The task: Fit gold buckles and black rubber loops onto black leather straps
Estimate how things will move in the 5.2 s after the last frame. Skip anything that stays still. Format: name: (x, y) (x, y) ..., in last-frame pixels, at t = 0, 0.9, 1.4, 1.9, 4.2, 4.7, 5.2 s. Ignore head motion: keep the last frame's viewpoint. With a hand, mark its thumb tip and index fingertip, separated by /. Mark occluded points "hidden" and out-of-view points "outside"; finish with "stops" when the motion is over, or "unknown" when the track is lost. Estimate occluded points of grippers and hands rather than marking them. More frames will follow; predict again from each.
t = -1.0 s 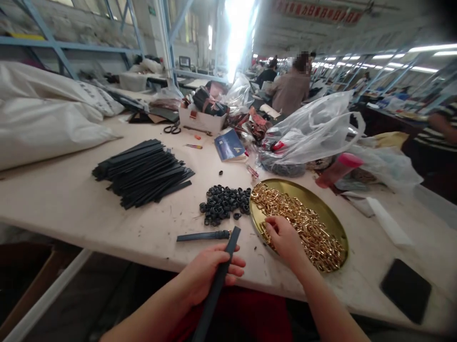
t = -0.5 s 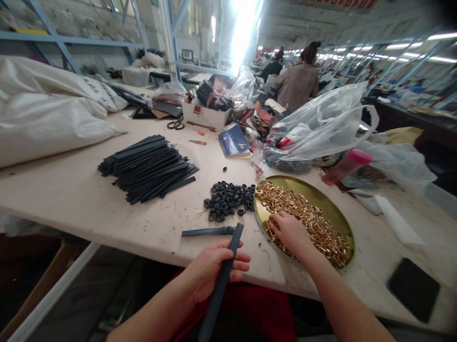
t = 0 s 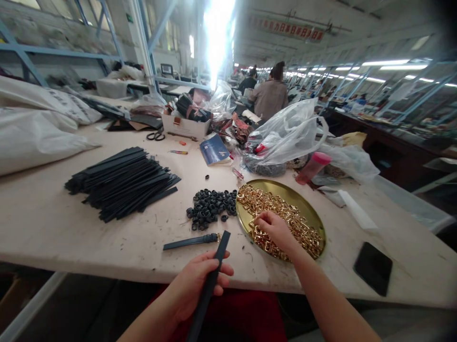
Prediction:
black leather strap: (211, 281) (198, 268) (200, 263) (213, 249) (205, 266) (220, 273) (214, 275)
gold buckle: hidden hidden (224, 220) (229, 231) hidden hidden (226, 263)
left hand: (223, 262)/(227, 255) (211, 245)/(213, 250) (209, 248)/(213, 252) (216, 246)/(219, 254) (215, 276)/(219, 271) (218, 277)/(220, 286) (210, 281)/(211, 293)
right hand: (258, 220)/(259, 222) (247, 217)/(244, 216) (227, 221)/(226, 222) (229, 232)/(229, 232) unknown

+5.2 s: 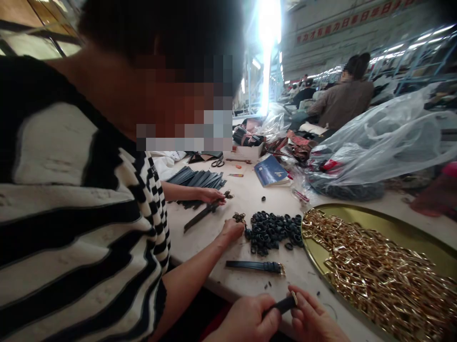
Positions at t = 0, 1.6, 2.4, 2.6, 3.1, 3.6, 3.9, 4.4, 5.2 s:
black leather strap: (280, 307) (291, 307) (294, 302) (297, 307) (286, 296) (269, 281) (269, 281) (277, 290) (289, 304)
gold buckle: (294, 299) (284, 307) (286, 308) (287, 312) (282, 303) (270, 281) (269, 282) (274, 290) (280, 303)
black rubber loop: hidden hidden hidden hidden hidden hidden (286, 250) (285, 273) (295, 302)
left hand: (276, 312)/(277, 327) (289, 314)/(288, 325) (287, 310)/(288, 324) (290, 314)/(290, 330) (283, 303)/(283, 319) (272, 282)/(276, 296) (271, 283)/(277, 295) (278, 292)/(282, 309) (287, 312)/(280, 323)
right hand: (295, 300)/(293, 290) (293, 308)/(287, 308) unknown

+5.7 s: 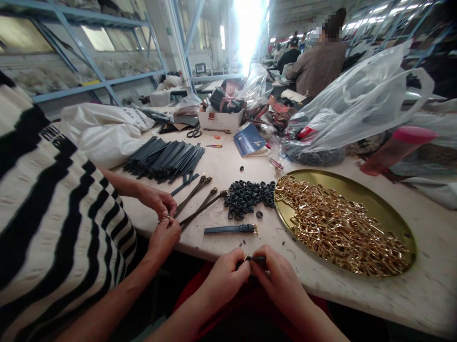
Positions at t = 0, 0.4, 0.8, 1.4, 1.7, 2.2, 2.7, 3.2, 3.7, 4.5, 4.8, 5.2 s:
black leather strap: (253, 259) (254, 256) (243, 246) (244, 251) (246, 255) (252, 265) (245, 267) (253, 269) (254, 273) (259, 276) (254, 271) (247, 264)
black rubber loop: (259, 215) (259, 215) (256, 210) (252, 245) (251, 252) (254, 266) (253, 268) (256, 269) (257, 273) (256, 277) hidden hidden
left hand: (250, 263)/(245, 274) (252, 262)/(245, 272) (244, 249)/(248, 251) (247, 252)/(250, 261) (246, 259)/(251, 260) (253, 268)/(251, 256) (255, 271)/(251, 267) (260, 274)/(259, 269) (259, 277)/(258, 273) (260, 279)/(259, 274) (254, 282)/(265, 270) (251, 273)/(256, 255)
right hand: (253, 262)/(254, 265) (252, 258)/(251, 261) (257, 214)/(259, 217) (253, 246)/(251, 240) (251, 254)/(249, 250) unknown

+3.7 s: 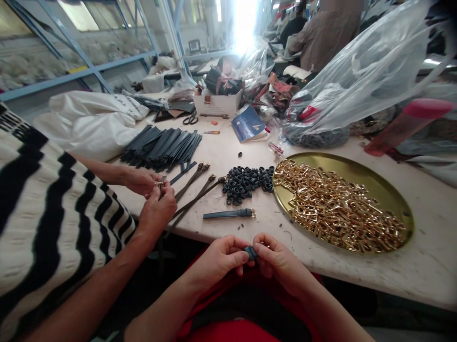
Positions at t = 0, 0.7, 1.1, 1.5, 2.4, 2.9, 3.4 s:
black leather strap: (249, 253) (254, 255) (250, 251) (243, 245) hidden hidden hidden
left hand: (253, 255)/(253, 253) (255, 258)/(254, 254) (249, 261)/(260, 250) (247, 252)/(252, 237) (222, 214)/(231, 215) (241, 230)/(248, 220) (205, 211)/(211, 205)
right hand: (254, 243)/(257, 248) (254, 252)/(254, 258) (256, 250)/(248, 248) (247, 239)/(240, 236) (240, 218)/(239, 217) unknown

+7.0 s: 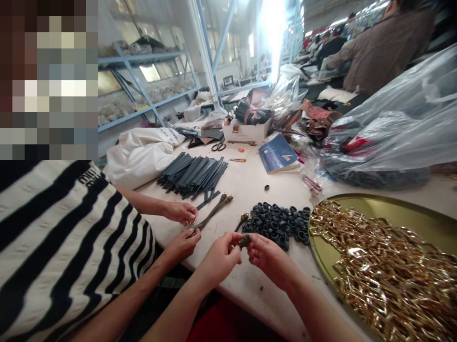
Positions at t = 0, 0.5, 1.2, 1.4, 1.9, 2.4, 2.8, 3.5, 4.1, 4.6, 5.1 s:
olive-brown strap with gold buckle: (237, 245) (235, 249) (238, 253) (239, 252) (239, 249) (238, 251) (237, 256) (242, 250) (237, 251) (240, 258) (239, 258)
left hand: (239, 248)/(245, 242) (243, 253)/(245, 247) (242, 257)/(244, 253) (236, 258)/(240, 256) (240, 250)/(238, 256) (238, 253)/(241, 249) (241, 257)/(242, 252) (251, 255)/(248, 254) (246, 252)/(242, 248) (242, 257)/(245, 252) (240, 259)/(240, 255)
right hand: (250, 238)/(245, 241) (245, 250)/(241, 245) (244, 256)/(244, 253) (248, 250)/(250, 248) (249, 244)/(249, 244) (248, 246)/(246, 247) (245, 250)/(244, 255) (251, 243)/(246, 244) (313, 210)/(309, 208) (253, 246)/(244, 249) (251, 251)/(246, 250)

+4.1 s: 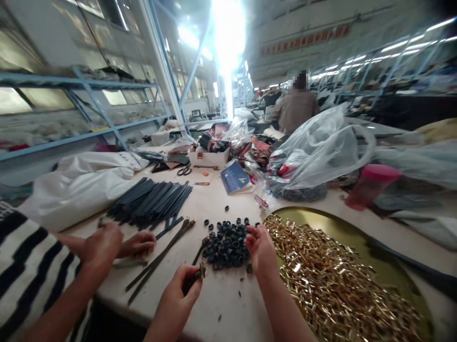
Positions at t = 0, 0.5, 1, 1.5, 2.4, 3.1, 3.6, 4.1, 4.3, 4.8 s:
olive-brown strap with gold buckle: (193, 278) (193, 285) (192, 285) (193, 284) (187, 289) (193, 290) (194, 289) (196, 289) (196, 287) (191, 291)
left hand: (201, 276)/(199, 274) (196, 284)/(199, 277) (194, 286)/(194, 281) (195, 286)/(195, 283) (190, 286)/(191, 288) (194, 286)/(194, 298) (194, 289)/(197, 298) (196, 290)/(199, 299) (199, 292)/(200, 298) (193, 294)/(196, 301)
right hand: (255, 224)/(255, 222) (204, 268)/(198, 274) (203, 273)/(200, 275) (199, 282)/(197, 270) (200, 282)/(199, 274) (201, 278)/(200, 275) (203, 273)/(201, 277) (201, 280)/(200, 279) (201, 281)/(201, 282) (202, 277)/(201, 279)

